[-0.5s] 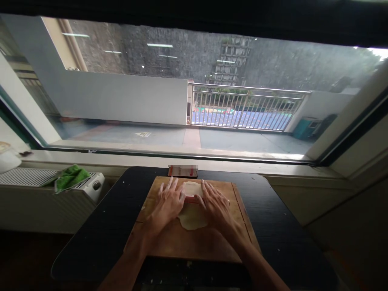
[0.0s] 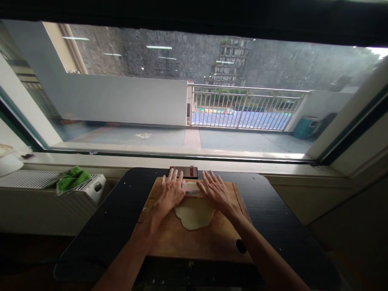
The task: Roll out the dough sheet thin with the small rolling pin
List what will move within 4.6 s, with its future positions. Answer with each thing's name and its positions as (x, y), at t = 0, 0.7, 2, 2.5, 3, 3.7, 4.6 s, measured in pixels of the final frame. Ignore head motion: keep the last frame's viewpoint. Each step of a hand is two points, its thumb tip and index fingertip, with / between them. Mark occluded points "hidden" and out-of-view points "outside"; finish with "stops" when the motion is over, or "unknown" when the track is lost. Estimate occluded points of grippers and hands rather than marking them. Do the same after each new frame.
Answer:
small wooden rolling pin with red label: (192, 193) (191, 193) (192, 188) (194, 199) (192, 207) (191, 210) (191, 213)
left hand: (182, 180)/(182, 171) (181, 183)/(181, 175) (181, 175)/(177, 162) (180, 193)/(179, 176) (167, 214)/(177, 198) (170, 209)/(179, 201) (171, 212)/(179, 203)
right hand: (198, 184)/(201, 173) (198, 185)/(200, 172) (205, 180)/(206, 169) (204, 200)/(207, 186) (212, 220)/(206, 200) (214, 217)/(207, 210) unknown

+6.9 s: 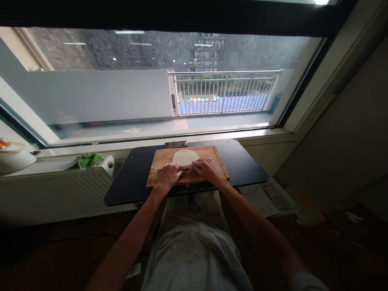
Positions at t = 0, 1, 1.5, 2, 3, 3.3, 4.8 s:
small wooden rolling pin with red label: (186, 168) (185, 168) (186, 166) (206, 152) (211, 152) (211, 152) (185, 159)
pale round dough sheet: (186, 159) (186, 159) (186, 159) (186, 161) (181, 140) (184, 161) (185, 163)
left hand: (181, 171)/(178, 168) (175, 170)/(179, 165) (179, 165)/(179, 167) (186, 151)/(181, 150) (184, 135)/(183, 135) (195, 180)/(197, 168) (173, 157)/(176, 158)
right hand: (193, 166)/(190, 164) (186, 171)/(190, 167) (191, 169)/(193, 169) (208, 155)/(210, 154) (213, 154)/(215, 153) (212, 154)/(214, 149) (195, 157)/(193, 156)

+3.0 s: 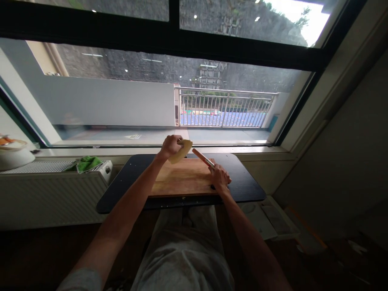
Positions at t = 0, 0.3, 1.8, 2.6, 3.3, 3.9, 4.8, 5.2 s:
small wooden rolling pin with red label: (210, 164) (209, 164) (183, 169) (183, 171) (183, 173) (183, 174) (183, 175) (184, 178)
pale round dough sheet: (181, 150) (182, 171) stops
left hand: (184, 146)/(183, 146) (192, 192)/(194, 179) (171, 167)/(174, 168) (172, 170)/(172, 171) (172, 171)/(173, 173) (172, 172)/(173, 174) (173, 174)/(175, 175) (174, 176)/(176, 177)
right hand: (211, 167)/(213, 166) (210, 167)/(213, 162) (193, 168)/(191, 167) (193, 170)/(190, 171) (192, 173)/(190, 172) (192, 173)/(189, 174) (191, 176)/(190, 179) (192, 177)/(189, 178)

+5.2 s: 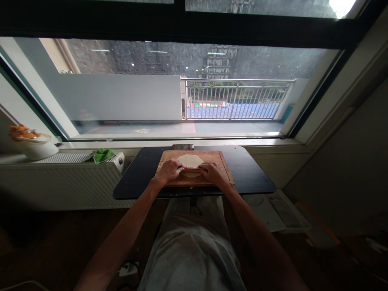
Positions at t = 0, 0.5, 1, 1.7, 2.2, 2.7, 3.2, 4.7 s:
small wooden rolling pin with red label: (192, 170) (191, 171) (192, 172) (191, 174) (191, 176) (191, 172) (192, 168) (193, 161)
left hand: (183, 168)/(184, 169) (183, 170)/(183, 171) (183, 170)/(185, 172) (183, 174)/(183, 176) (182, 177)/(182, 177) (181, 169)/(182, 173) (181, 163)/(180, 155) (185, 149)/(183, 148)
right hand: (200, 169)/(196, 170) (200, 170)/(197, 172) (200, 171)/(196, 172) (198, 174)/(195, 176) (198, 175)/(194, 175) (200, 171)/(193, 170) (196, 164)/(192, 161) (199, 151)/(198, 149)

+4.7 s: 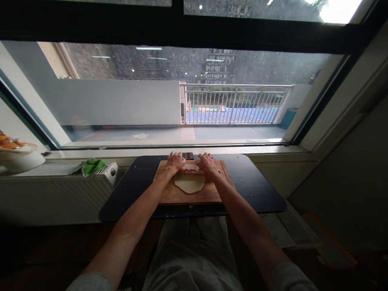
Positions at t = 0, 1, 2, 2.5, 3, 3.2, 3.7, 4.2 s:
small wooden rolling pin with red label: (192, 171) (192, 180) (190, 181) (190, 176) (191, 171) (191, 171) (191, 175) (191, 180)
left hand: (184, 158)/(182, 157) (183, 175)/(181, 177) (185, 185)/(181, 174) (188, 181)/(182, 170) (191, 174)/(184, 164) (192, 173)/(185, 164) (185, 178)/(186, 171) (182, 187)/(184, 177)
right hand: (198, 160)/(198, 158) (195, 174)/(197, 166) (192, 176)/(194, 170) (193, 171)/(190, 165) (190, 160)/(190, 156) (190, 161)/(189, 156) (189, 172)/(189, 162) (195, 186)/(194, 173)

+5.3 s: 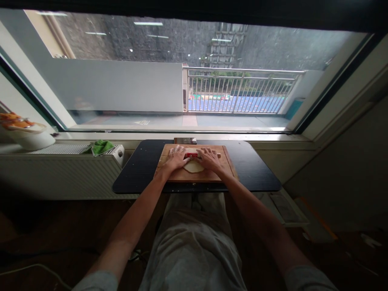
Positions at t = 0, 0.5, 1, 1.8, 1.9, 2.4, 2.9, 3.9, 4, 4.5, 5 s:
small wooden rolling pin with red label: (193, 155) (193, 150) (193, 155) (193, 160) (193, 160) (193, 161) (193, 166) (192, 170) stops
left hand: (190, 158)/(187, 150) (191, 153)/(189, 147) (190, 160)/(188, 152) (186, 161)/(187, 159) (186, 162)/(187, 160) (183, 161)/(186, 160) (178, 166)/(183, 166) (180, 168)/(183, 169) stops
right hand: (195, 158)/(197, 150) (196, 149)/(195, 148) (198, 157)/(195, 151) (198, 161)/(195, 158) (197, 161)/(195, 159) (203, 161)/(197, 158) (206, 166)/(200, 162) (205, 169)/(200, 167) (205, 169)/(200, 167) (206, 172)/(202, 170) (205, 173)/(200, 171)

